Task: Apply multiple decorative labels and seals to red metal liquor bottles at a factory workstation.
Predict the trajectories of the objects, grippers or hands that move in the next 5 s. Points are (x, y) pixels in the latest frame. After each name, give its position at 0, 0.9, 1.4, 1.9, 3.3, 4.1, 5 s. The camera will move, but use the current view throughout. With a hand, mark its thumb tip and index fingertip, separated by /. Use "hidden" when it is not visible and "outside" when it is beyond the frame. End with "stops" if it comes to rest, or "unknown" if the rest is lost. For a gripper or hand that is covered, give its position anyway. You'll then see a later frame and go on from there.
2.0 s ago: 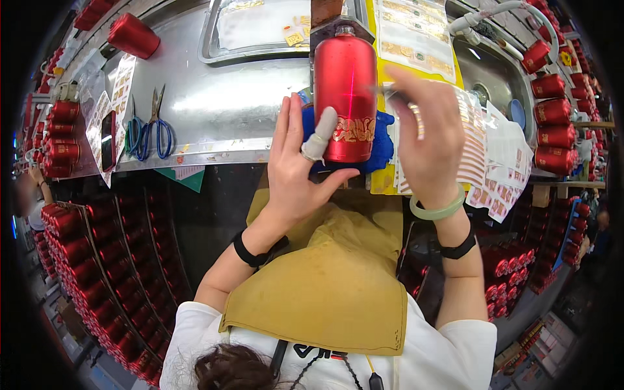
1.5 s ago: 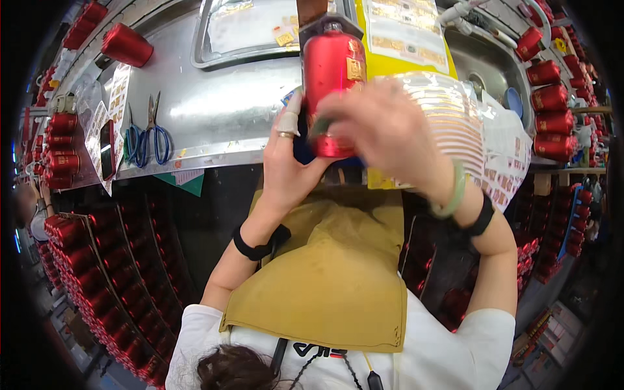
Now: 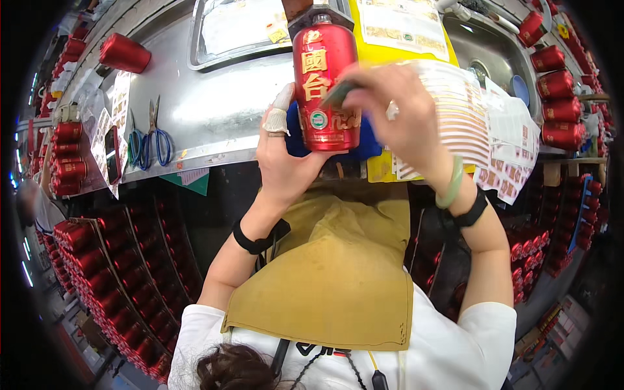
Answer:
dark green scraper card: (337, 95) (372, 66) (317, 168) (351, 66) (427, 59) (401, 152) (399, 152)
left hand: (336, 141)/(293, 88) (329, 138)/(293, 75) (334, 137)/(286, 80) (333, 138)/(287, 85) (322, 140)/(299, 92) (331, 141)/(298, 96) (330, 151)/(336, 140)
right hand: (359, 109)/(350, 100) (368, 91)/(365, 74) (343, 140)/(336, 133) (352, 87)/(349, 72) (429, 58)/(427, 58) (363, 147)/(368, 143) (361, 146)/(366, 144)

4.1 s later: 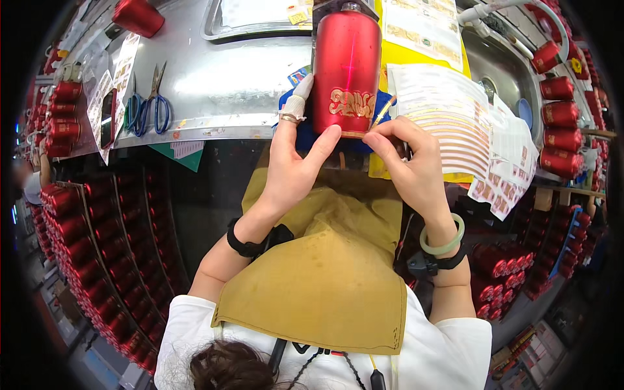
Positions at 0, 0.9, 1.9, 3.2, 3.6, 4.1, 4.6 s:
dark green scraper card: (406, 150) (403, 149) (416, 145) (388, 140) (406, 143) (416, 141) (415, 141)
thin gold strip decal: (371, 129) (369, 131) (352, 135) (347, 134) (354, 135) stops
left hand: (338, 129)/(310, 80) (334, 139)/(343, 129) (328, 131)/(337, 127) (322, 132)/(331, 124) (333, 133)/(338, 124) (334, 131)/(339, 124) (329, 127)/(336, 123)
right hand: (369, 140)/(374, 137) (367, 138)/(371, 137) (385, 139)/(393, 140) (366, 145)/(379, 122) (388, 145)/(390, 141) (385, 140)/(392, 141) (382, 138)/(389, 140)

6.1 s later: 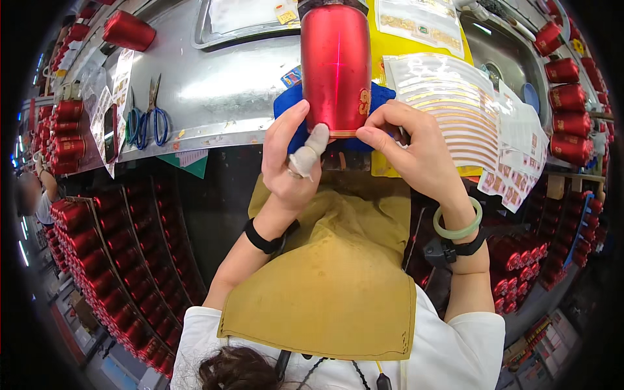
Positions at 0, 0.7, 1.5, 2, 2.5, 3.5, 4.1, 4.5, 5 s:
dark green scraper card: (401, 136) (390, 132) (401, 139) (385, 142) (540, 148) (498, 46) (394, 56) (388, 46) (393, 46)
square gold seal decal: hidden hidden hidden hidden hidden (479, 32) (346, 52) stops
left hand: (328, 129)/(321, 119) (330, 132)/(329, 125) (355, 138)/(320, 108) (329, 129)/(294, 79) (324, 127)/(329, 81) (340, 129)/(305, 70) (344, 80)/(308, 42) (350, 76)/(315, 39) (347, 72)/(315, 38)
right hand: (363, 135)/(374, 133) (351, 126)/(370, 133) (406, 122)/(398, 105) (381, 130)/(388, 113) (534, 143)/(534, 137) (481, 41)/(484, 40) (353, 55)/(359, 40) (339, 38)/(367, 24) (344, 39)/(369, 25)

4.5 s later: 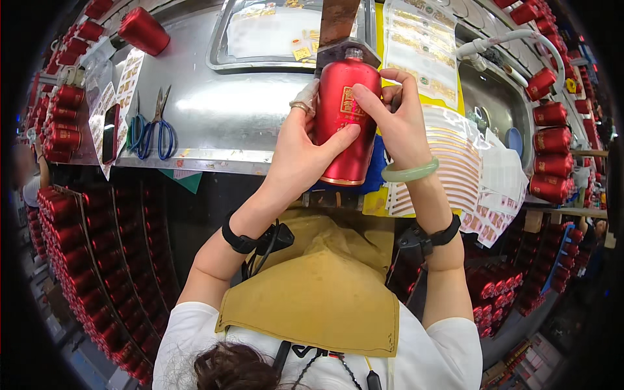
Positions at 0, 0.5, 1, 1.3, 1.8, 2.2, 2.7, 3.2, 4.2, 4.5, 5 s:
red metal liquor bottle: (347, 119) (348, 120) (346, 122) (346, 122) (346, 121) (345, 122) (345, 121) (347, 121) (346, 122) (346, 122) (331, 156)
dark green scraper card: (394, 101) (398, 102) (397, 105) (398, 105) (406, 106) (392, 107) (393, 105) (374, 59) (387, 59) (389, 59) (439, 115)
thin gold strip decal: (341, 182) (343, 181) (341, 182) (341, 181) (341, 180) (343, 182) (344, 182) (343, 183) (352, 181) (354, 180) hidden
left hand: (358, 129)/(329, 85) (356, 125)/(329, 84) (355, 129)/(326, 85) (332, 106)/(328, 87) (355, 130)/(329, 86) (356, 129)/(327, 85) (356, 128)/(329, 86) (356, 131)/(328, 89) (247, 100)/(276, 89) (282, 89)/(309, 85) (364, 184)/(361, 134)
right hand: (353, 91)/(378, 75) (357, 92)/(379, 77) (355, 96)/(378, 80) (358, 92)/(377, 78) (414, 89)/(406, 73) (356, 98)/(373, 96) (359, 97)/(376, 91) (386, 66)/(375, 49) (353, 128)/(338, 122) (407, 69)/(403, 55) (418, 126)/(425, 115)

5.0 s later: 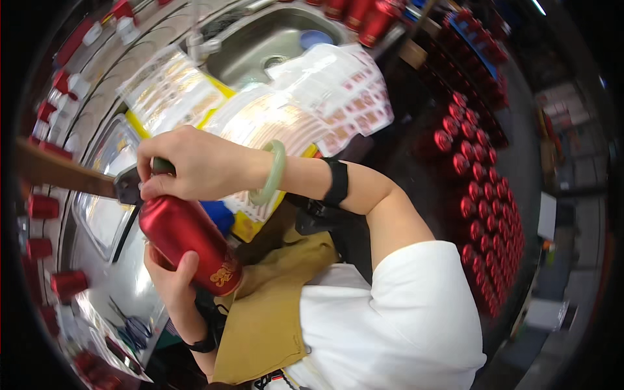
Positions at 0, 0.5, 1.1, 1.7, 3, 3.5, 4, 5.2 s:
red metal liquor bottle: (188, 242) (416, 183) hidden hidden hidden hidden hidden hidden
dark green scraper card: (162, 167) hidden hidden hidden hidden hidden hidden (169, 252)
red metal liquor bottle: hidden hidden (30, 211) (30, 211) (74, 284) (105, 292) (106, 287) (106, 287)
pair of red metal liquor bottles: hidden hidden hidden hidden (61, 138) (80, 271) (72, 265) (72, 265)
left hand: (191, 249)/(174, 219) (205, 216)/(179, 175) (184, 226)/(164, 203) (55, 204)/(53, 211) (91, 276)/(70, 270) (128, 283)/(97, 281) unknown
right hand: (156, 196)/(159, 178) (439, 181)/(439, 183) (444, 134)/(446, 131) (97, 72)/(79, 76) (48, 130)/(49, 126) (70, 266)/(70, 267) (100, 13)/(100, 13) (178, 277)/(157, 265)

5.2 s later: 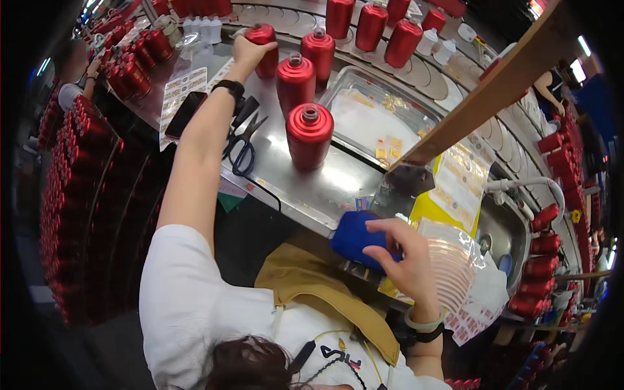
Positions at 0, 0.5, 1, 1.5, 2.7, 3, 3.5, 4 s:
dark green scraper card: (393, 244) (411, 244) hidden hidden hidden (482, 190) (449, 216) (443, 208)
red metal liquor bottle: (262, 51) (298, 174) (394, 218) stops
gold Chinese lettering decal: hidden hidden hidden hidden hidden (452, 184) (410, 222) (407, 219)
left hand: (276, 43)/(253, 33) (223, 150)/(254, 118) (413, 189)/(404, 191) (392, 246)/(389, 192) (406, 237)/(393, 190) (403, 241)/(397, 183) (405, 243)/(402, 190) (399, 204)/(395, 180)
right hand: (366, 250)/(372, 226) (381, 241)/(400, 204) (413, 217)/(419, 201) (398, 148)/(398, 140) (431, 119)/(430, 115) (467, 180)/(467, 172) (430, 211)/(433, 196) (422, 201)/(426, 186)

